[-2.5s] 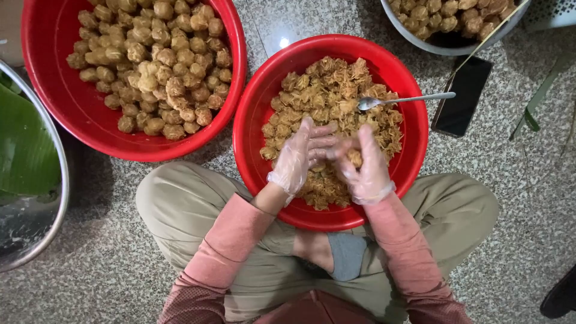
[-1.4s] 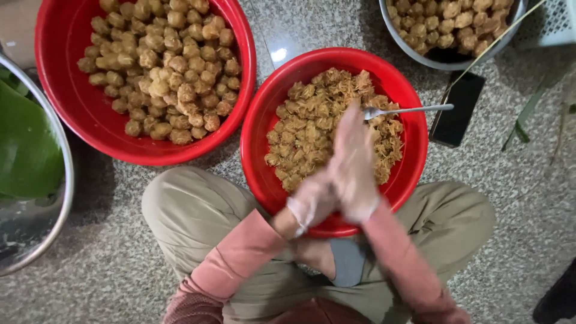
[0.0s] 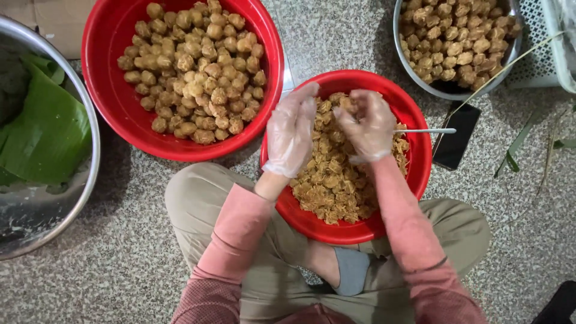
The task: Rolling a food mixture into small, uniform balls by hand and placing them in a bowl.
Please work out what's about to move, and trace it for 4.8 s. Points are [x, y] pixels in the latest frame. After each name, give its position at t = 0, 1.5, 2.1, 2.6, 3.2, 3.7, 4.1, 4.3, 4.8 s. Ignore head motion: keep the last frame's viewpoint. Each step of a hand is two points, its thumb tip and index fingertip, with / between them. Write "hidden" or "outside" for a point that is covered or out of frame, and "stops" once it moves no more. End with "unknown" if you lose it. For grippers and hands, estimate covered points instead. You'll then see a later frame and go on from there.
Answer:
golden food ball: [348, 106] hidden [331, 146] hidden hidden hidden hidden hidden hidden
left hand: [311, 101]/[317, 86] [339, 170]/[366, 133] [321, 128]/[342, 128] [261, 86]/[276, 83] [349, 180]/[353, 142] [349, 168]/[367, 154] [360, 162]/[362, 163] [296, 95]/[291, 86] [295, 89]/[281, 70]
right hand: [336, 110]/[351, 97] [350, 145]/[377, 114] [354, 102]/[362, 85] [309, 121]/[323, 113] [354, 162]/[370, 117] [340, 190]/[363, 142] [363, 148]/[378, 120] [332, 136]/[344, 115] [328, 133]/[336, 118]

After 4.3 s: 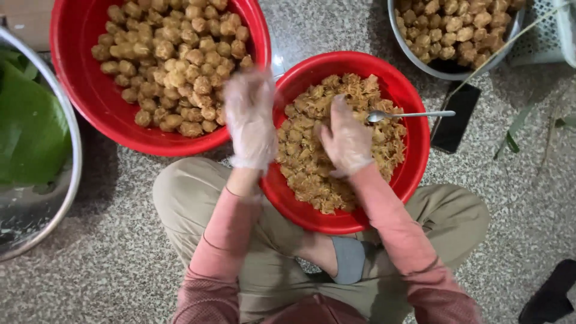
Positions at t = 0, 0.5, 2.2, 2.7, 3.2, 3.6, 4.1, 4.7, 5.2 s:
left hand: [279, 83]/[273, 74] [277, 78]/[260, 56] [341, 170]/[358, 146] [341, 174]/[356, 164] [329, 141]/[339, 144] [184, 59]/[198, 64] [342, 132]/[364, 139] [331, 172]/[350, 143] [251, 74]/[257, 90]
right hand: [322, 123]/[335, 100] [318, 119]/[326, 102] [348, 148]/[370, 115] [339, 154]/[352, 114] [399, 131]/[408, 108] [348, 167]/[358, 141] [334, 167]/[343, 137] [311, 172]/[328, 121] [357, 157]/[362, 139]

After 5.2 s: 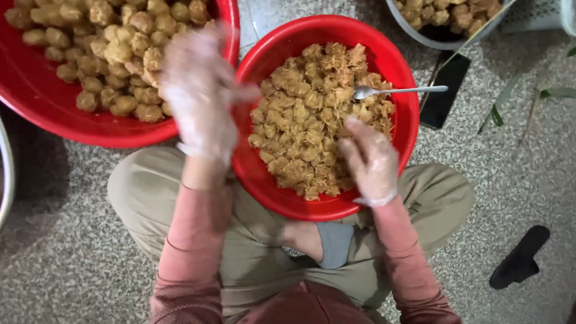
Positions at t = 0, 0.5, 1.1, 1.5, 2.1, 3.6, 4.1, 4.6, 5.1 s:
left hand: [214, 51]/[223, 72] [159, 6]/outside [317, 123]/[349, 105] [318, 118]/[337, 114] [278, 73]/[280, 69] [311, 175]/[333, 108] [319, 129]/[349, 130] [316, 114]/[323, 90] [231, 57]/[258, 42]
right hand: [344, 141]/[349, 121] [290, 133]/[274, 107] [329, 112]/[330, 111] [331, 128]/[346, 86] [375, 121]/[388, 94] [328, 132]/[333, 130] [334, 112]/[370, 67] [353, 119]/[373, 98] [360, 118]/[374, 103]

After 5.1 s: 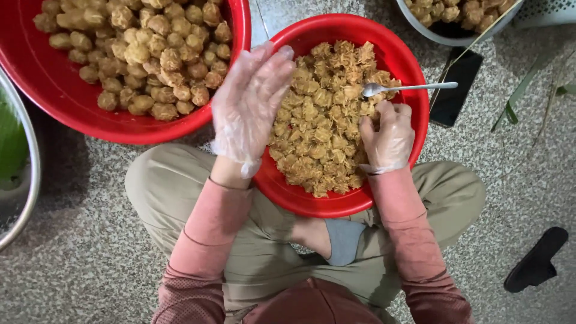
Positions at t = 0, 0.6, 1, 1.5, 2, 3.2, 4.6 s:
golden food ball: [371, 115] [362, 123] [349, 126] [329, 130] [307, 135] hidden hidden
left hand: [238, 62]/[265, 47] [277, 81]/[296, 72] [334, 132]/[346, 130] [328, 162]/[349, 147] [312, 114]/[321, 105] [278, 68]/[298, 68] [329, 137]/[340, 124]
right hand: [367, 120]/[381, 105] [354, 132]/[365, 117] [335, 136]/[344, 106] [302, 156]/[316, 119] [380, 92]/[389, 53] [330, 134]/[347, 117] [314, 140]/[359, 79]

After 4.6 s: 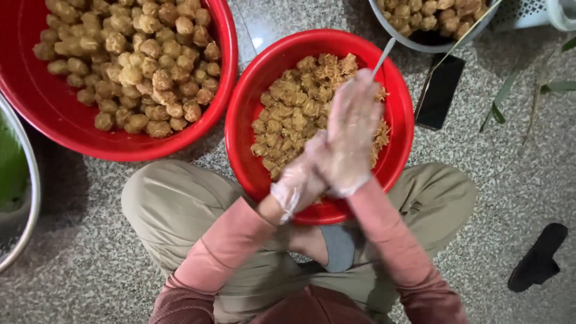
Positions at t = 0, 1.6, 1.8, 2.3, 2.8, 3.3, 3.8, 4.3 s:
left hand: [322, 142]/[332, 130] [369, 183]/[373, 175] [289, 120]/[293, 111] [306, 111]/[322, 115] [305, 148]/[331, 148] [317, 184]/[330, 147] [163, 100]/[218, 63] [149, 94]/[188, 63]
right hand: [304, 145]/[345, 85] [363, 158]/[360, 135] [340, 143]/[318, 110] [334, 136]/[344, 120] [283, 174]/[289, 132] [313, 160]/[319, 106] [292, 136]/[296, 102] [309, 149]/[295, 116]

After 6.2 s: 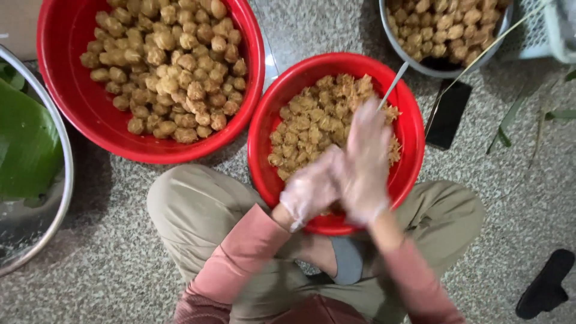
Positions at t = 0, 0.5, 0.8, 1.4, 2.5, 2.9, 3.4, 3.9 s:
left hand: [343, 180]/[341, 154] [332, 154]/[342, 151] [269, 116]/[311, 106] [247, 111]/[279, 105] [312, 125]/[335, 131] [328, 144]/[348, 139] [328, 161]/[340, 139] [234, 133]/[261, 93]
right hand: [331, 154]/[344, 109] [323, 155]/[335, 107] [319, 179]/[314, 169] [347, 112]/[356, 80] [330, 156]/[329, 117] [273, 182]/[288, 136] [323, 147]/[330, 102] [300, 165]/[288, 133]

